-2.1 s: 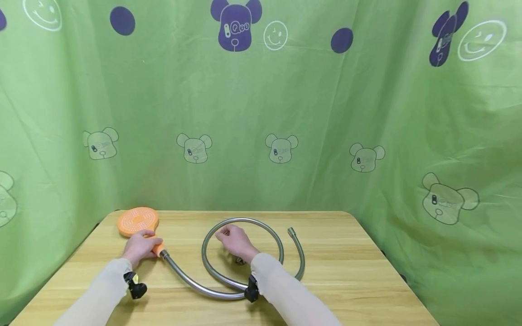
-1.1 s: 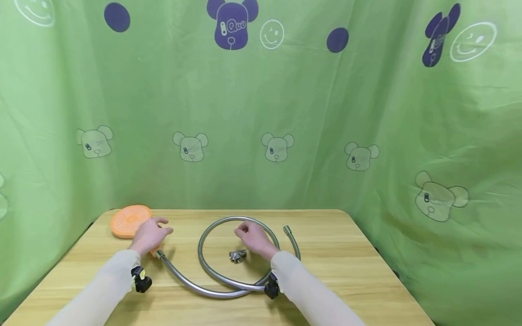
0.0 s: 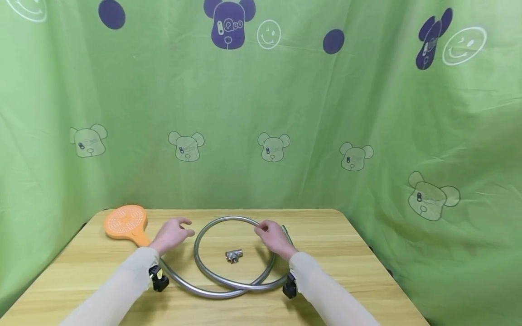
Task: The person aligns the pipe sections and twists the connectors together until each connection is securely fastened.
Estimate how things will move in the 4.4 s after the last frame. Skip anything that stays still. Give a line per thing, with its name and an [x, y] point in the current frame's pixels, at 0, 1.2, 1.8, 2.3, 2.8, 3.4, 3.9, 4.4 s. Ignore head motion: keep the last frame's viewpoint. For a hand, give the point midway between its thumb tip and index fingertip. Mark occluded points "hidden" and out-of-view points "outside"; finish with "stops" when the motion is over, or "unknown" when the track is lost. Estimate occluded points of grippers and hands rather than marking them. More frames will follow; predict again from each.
left hand: [207, 226] [210, 233] [212, 235] [224, 236] [237, 240] [245, 248] [248, 251] [248, 254]
right hand: [269, 227] [298, 233] [298, 239] stops

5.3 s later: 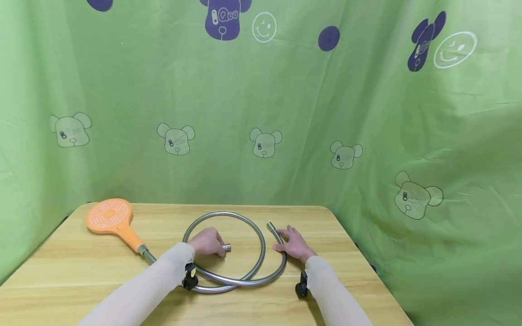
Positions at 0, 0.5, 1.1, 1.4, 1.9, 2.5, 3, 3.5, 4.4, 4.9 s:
small chrome valve connector: [224, 248] [225, 244] [223, 244] [222, 244] [222, 239] [222, 237] [222, 234] [224, 231] [223, 228] [222, 227]
left hand: [238, 252] [238, 248] [238, 246] [237, 245] [237, 243] [236, 240] [236, 236] [238, 231] [239, 228] [239, 227]
right hand: [288, 237] [290, 236] [291, 232] [289, 229] [290, 225] [287, 221] [287, 220] [287, 222] [280, 217] [276, 215]

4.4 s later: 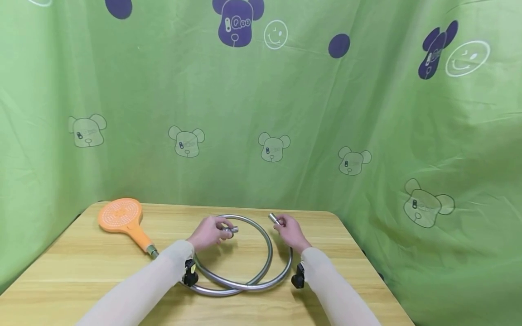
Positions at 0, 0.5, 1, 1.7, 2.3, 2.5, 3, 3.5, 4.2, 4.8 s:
right hand: [287, 221] [283, 219] [273, 221] [262, 222] [255, 224] [254, 224] stops

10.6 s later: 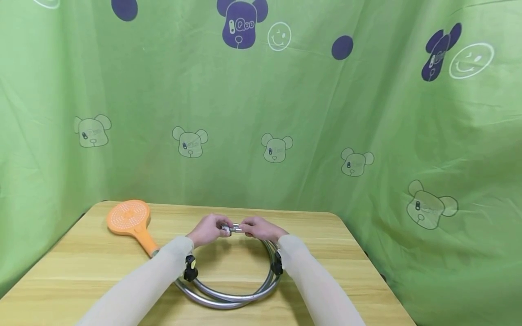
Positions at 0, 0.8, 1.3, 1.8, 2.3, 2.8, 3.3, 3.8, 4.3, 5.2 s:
small chrome valve connector: [227, 229] [227, 228] [226, 230] [226, 230] [226, 229] [227, 230] [226, 230] [226, 228] [227, 229] [239, 215]
right hand: [252, 229] [251, 230] [251, 229] [251, 229] [251, 230] [251, 231] [250, 231] [251, 230] [252, 229] [260, 222]

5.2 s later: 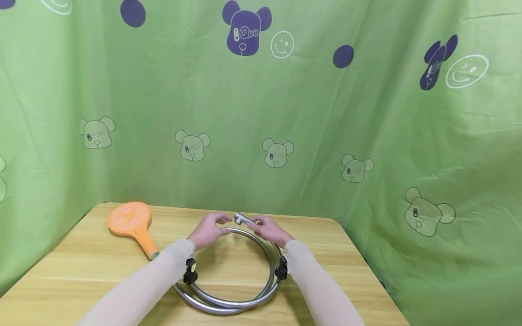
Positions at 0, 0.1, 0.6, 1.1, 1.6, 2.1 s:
small chrome valve connector: [240, 218] [241, 218] [251, 218] [259, 220] [265, 225] [266, 229]
left hand: [245, 224] [244, 224] [240, 226] [238, 227] stops
right hand: [260, 225] [262, 225] [272, 227] [278, 228] [284, 234] [286, 238]

